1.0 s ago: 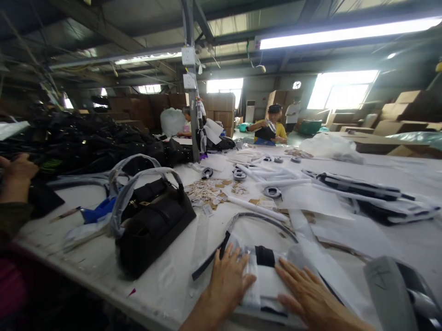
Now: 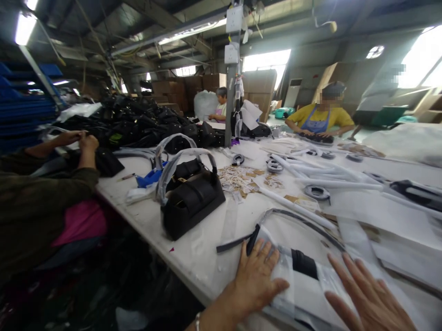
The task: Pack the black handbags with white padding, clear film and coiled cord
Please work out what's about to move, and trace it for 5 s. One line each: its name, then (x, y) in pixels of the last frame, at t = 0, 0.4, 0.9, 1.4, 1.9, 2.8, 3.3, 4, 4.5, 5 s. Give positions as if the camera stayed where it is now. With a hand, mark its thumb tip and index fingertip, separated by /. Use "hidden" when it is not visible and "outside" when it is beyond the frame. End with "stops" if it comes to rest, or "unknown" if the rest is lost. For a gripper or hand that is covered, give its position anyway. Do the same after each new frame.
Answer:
brown and white hang tag with string: hidden hidden hidden hidden (239, 194) (248, 267) (229, 291) (244, 308) (256, 321) outside
left hand: (288, 285)/(279, 250) (245, 250)/(253, 243) (207, 231)/(207, 234) (241, 193)/(237, 189) (243, 183)/(242, 186) (241, 228)/(238, 231) (252, 284)/(251, 270) (271, 315)/outside (246, 321)/(243, 315) (262, 313)/(260, 319)
right hand: (328, 299)/(330, 261) (267, 275)/(265, 250) (266, 272)/(263, 247) (265, 273)/(263, 246) (261, 270)/(261, 246) (254, 263)/(252, 264) (273, 271)/(266, 272) (286, 266)/(281, 249) unknown

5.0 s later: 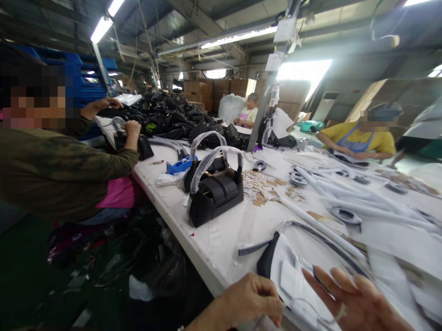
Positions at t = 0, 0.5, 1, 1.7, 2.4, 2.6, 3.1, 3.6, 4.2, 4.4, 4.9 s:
brown and white hang tag with string: (266, 324) (249, 292) (255, 299) (255, 290) (254, 282) (256, 299) (299, 266) (293, 247) (301, 250) (298, 246) (292, 241)
left hand: (285, 306)/(278, 313) (275, 273)/(276, 278) (273, 281)/(276, 288) (263, 279)/(270, 289) (268, 268)/(262, 273) (280, 279)/(271, 284) (266, 228)/(271, 232) (275, 228)/(280, 228) (268, 224)/(268, 226) (271, 222)/(270, 225) (271, 216)/(267, 219)

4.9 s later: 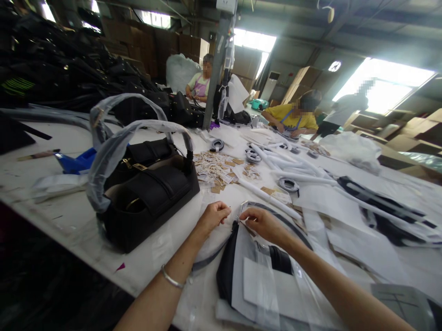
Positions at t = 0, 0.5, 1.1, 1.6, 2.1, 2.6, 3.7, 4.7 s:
brown and white hang tag with string: (253, 232) (251, 234) (249, 225) (251, 220) (230, 224) (226, 224) (208, 225) (205, 221)
left hand: (231, 210)/(227, 213) (231, 211)/(228, 214) (232, 213)/(228, 215) (233, 215)/(230, 217) (229, 208)/(227, 212) (231, 216)/(230, 207) (205, 214)/(208, 208) (277, 320)/(300, 287)
right hand: (249, 225)/(240, 222) (253, 233)/(238, 227) (252, 223)/(250, 226) (253, 219)/(248, 215) (229, 218)/(236, 225) (232, 215)/(233, 217) (340, 267)/(337, 259) (294, 301)/(286, 268)

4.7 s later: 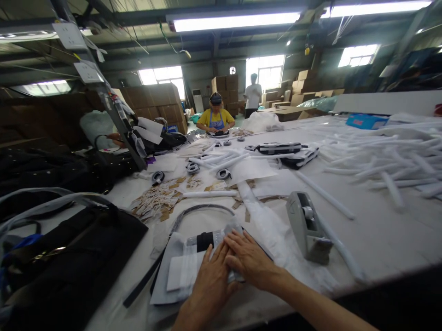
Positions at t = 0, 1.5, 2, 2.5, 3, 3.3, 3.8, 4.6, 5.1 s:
black handbag wrapped in white padding and film: (204, 263) (204, 263) (204, 263) (204, 263) (212, 258) (213, 256) (215, 260) (210, 267) (205, 266)
coiled strap in clear film: (222, 174) (222, 172) (194, 238) (194, 232) (197, 233) (196, 231) (196, 231) (194, 232) (191, 231)
left hand: (232, 282)/(236, 246) (162, 269)/(166, 250) (159, 272)/(165, 258) (183, 227)/(185, 215) (188, 227)/(190, 220) (187, 225)/(189, 222) stops
right hand: (227, 259)/(223, 241) (222, 170)/(226, 174) (194, 223)/(195, 225) (195, 222)/(195, 220) (194, 224)/(194, 222) (197, 214)/(196, 211) (235, 202)/(233, 202) (185, 226)/(189, 225) (193, 224)/(189, 226)

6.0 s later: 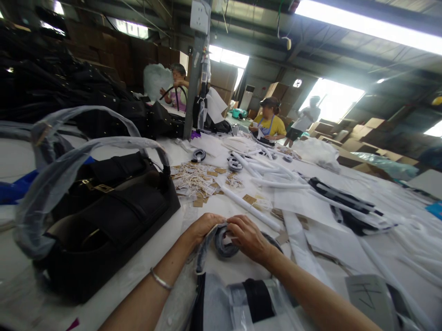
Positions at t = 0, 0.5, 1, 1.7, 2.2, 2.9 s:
black handbag wrapped in white padding and film: (260, 311) (258, 307) (258, 306) (257, 307) (262, 317) outside
coiled strap in clear film: (227, 242) (222, 252) (221, 251) (227, 246) (229, 240) (237, 255)
small white paper strip: (229, 239) (224, 237) (224, 232) (227, 229) (231, 232) (240, 245)
left hand: (229, 222)/(229, 228) (228, 222)/(227, 214) (222, 222)/(226, 222) (229, 222)/(224, 229) (234, 230)/(230, 225) (244, 258)/(238, 247)
right hand: (233, 232)/(226, 233) (227, 232)/(226, 235) (224, 229)/(229, 227) (228, 227)/(232, 225) (237, 229)/(235, 231) (247, 249)/(243, 245)

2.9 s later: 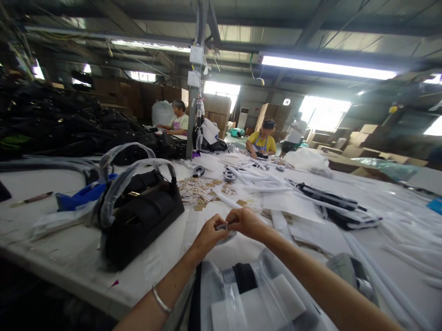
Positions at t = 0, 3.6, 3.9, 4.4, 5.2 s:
black handbag wrapped in white padding and film: (249, 297) (249, 312) (249, 320) (251, 324) (253, 326)
coiled strap in clear film: (224, 233) (216, 241) (217, 242) (216, 247) (220, 249)
small white paper strip: (226, 226) (216, 237) (216, 230) (219, 235) (216, 232)
piece of clear tape: hidden outside (253, 265) (220, 240) (223, 243)
left hand: (228, 233)/(225, 228) (218, 231)/(214, 231) (220, 232)/(215, 229) (220, 236)/(216, 231) (220, 230)/(215, 231)
right hand: (231, 228)/(228, 225) outside (266, 267)/(262, 268) (221, 240)/(224, 249) (219, 234)/(223, 233)

